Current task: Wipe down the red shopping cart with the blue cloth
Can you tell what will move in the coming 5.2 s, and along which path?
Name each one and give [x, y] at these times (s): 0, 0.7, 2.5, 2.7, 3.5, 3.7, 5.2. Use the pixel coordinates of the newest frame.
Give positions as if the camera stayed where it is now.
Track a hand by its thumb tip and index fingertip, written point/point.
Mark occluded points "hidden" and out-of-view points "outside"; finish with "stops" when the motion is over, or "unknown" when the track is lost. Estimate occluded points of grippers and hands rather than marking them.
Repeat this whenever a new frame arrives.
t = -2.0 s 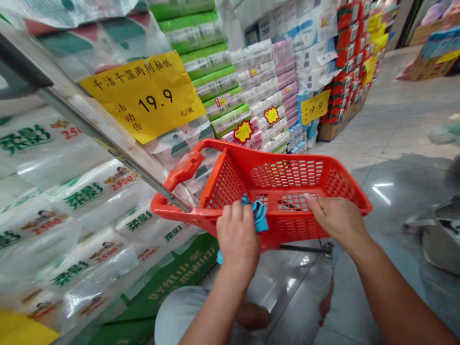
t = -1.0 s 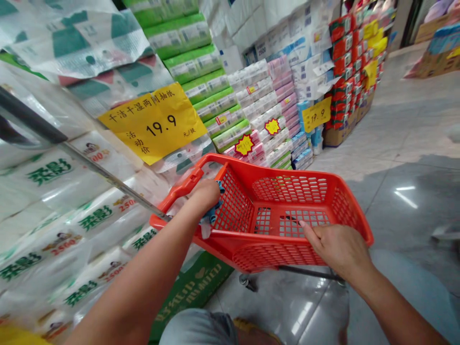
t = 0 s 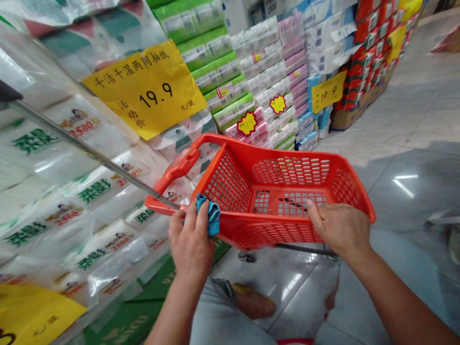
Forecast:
red shopping cart: [262, 196] [268, 204] [274, 194] [270, 189] [259, 183] [255, 179] [273, 187]
blue cloth: [210, 215] [198, 224] [245, 222] [242, 208] [261, 217] [246, 205] [292, 241]
left hand: [206, 227]/[211, 201] [197, 223]/[183, 210] [238, 213]/[234, 210] [243, 214]/[235, 207] [260, 220]/[253, 210] [250, 211]/[246, 202] [293, 239]/[286, 229]
right hand: [309, 203]/[322, 221] [311, 222]/[327, 242] [292, 243]/[308, 250] [291, 240]/[305, 246] [273, 225]/[278, 217] [271, 224]/[272, 213] [281, 219]/[296, 228]

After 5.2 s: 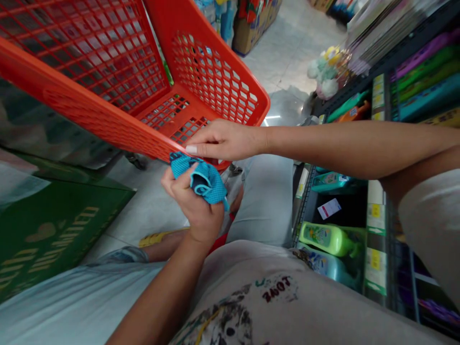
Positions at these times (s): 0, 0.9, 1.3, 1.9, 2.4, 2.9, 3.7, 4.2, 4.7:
red shopping cart: [155, 86] [142, 82] [138, 81] [145, 89] [138, 96] [130, 112] [150, 86] [148, 72] [165, 63]
blue cloth: [203, 179] [223, 195] [205, 195] [186, 219] [158, 244] [149, 247] [180, 210] [199, 206] [168, 200]
left hand: [204, 177]/[192, 166] [217, 196]/[210, 182] [202, 196]/[196, 181] [191, 220]/[180, 212] [154, 242]/[140, 233] [136, 241]/[124, 237] [187, 207]/[180, 201] [192, 203]/[185, 197] [175, 201]/[165, 196]

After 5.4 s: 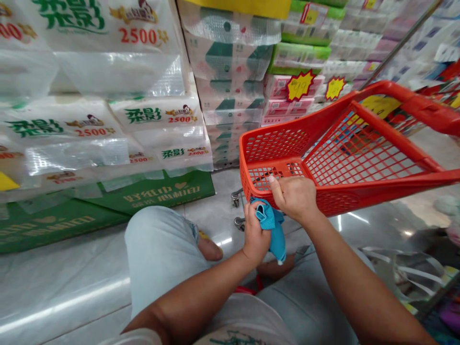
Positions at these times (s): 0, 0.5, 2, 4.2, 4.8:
red shopping cart: [331, 158] [335, 154] [338, 165] hidden outside
blue cloth: [270, 224] [277, 215] [251, 173] [286, 192] [347, 201]
left hand: [264, 217]/[263, 209] [273, 209]/[271, 196] [249, 175]/[246, 160] [289, 190]/[292, 184] [347, 197]/[373, 185]
right hand: [270, 178]/[280, 190] [308, 174]/[320, 190] [374, 199]/[381, 183] unknown

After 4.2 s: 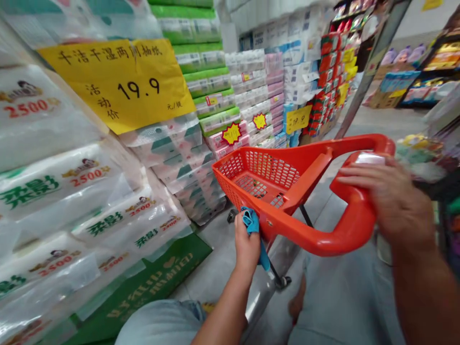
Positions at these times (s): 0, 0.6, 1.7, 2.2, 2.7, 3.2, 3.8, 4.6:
red shopping cart: hidden [303, 181] hidden [262, 192] [237, 199] [222, 207] [227, 208] [220, 227]
blue cloth: [253, 227] [251, 236] [327, 306] [203, 241] [257, 272] [291, 283] [318, 265] [281, 247]
left hand: [254, 224]/[255, 217] [256, 230]/[262, 217] outside/[268, 237] [196, 222]/[201, 230] [152, 216]/[170, 218] [187, 245]/[195, 227] [244, 259]/[256, 251] [189, 323]/[206, 332]

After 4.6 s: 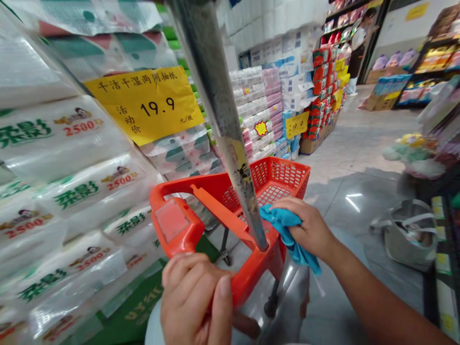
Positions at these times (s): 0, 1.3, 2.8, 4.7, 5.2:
red shopping cart: [237, 211] [262, 201] [244, 176] hidden hidden
blue cloth: [287, 231] [264, 230] [254, 198] [256, 223] [263, 216]
left hand: [220, 278]/[232, 285] [201, 208]/[200, 217] [204, 179]/[201, 190] unknown
right hand: [288, 224]/[270, 214] [264, 233]/[258, 230] [254, 204]/[251, 195] [255, 227]/[256, 213] [263, 217]/[267, 209]

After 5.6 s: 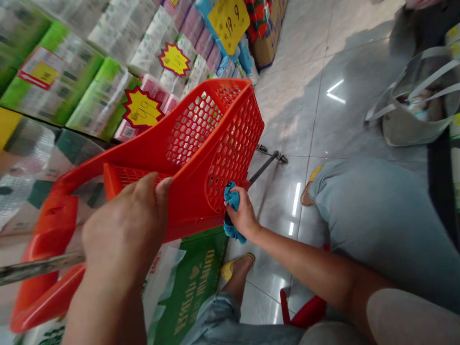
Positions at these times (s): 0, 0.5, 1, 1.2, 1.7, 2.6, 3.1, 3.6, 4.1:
red shopping cart: hidden [190, 159] [185, 166] [182, 163] [182, 153] [189, 155] [187, 160] [175, 157] [172, 158]
blue cloth: [231, 206] [213, 194] [230, 172] [216, 180] [224, 170] [246, 193] [230, 199] [231, 171] [231, 154]
right hand: [227, 204]/[229, 191] [222, 198]/[214, 182] [231, 178]/[226, 164] [224, 180]/[215, 167] [226, 173]/[220, 161] [246, 195]/[248, 183] [231, 196]/[232, 182] [237, 166]/[232, 149] [238, 150]/[230, 135]

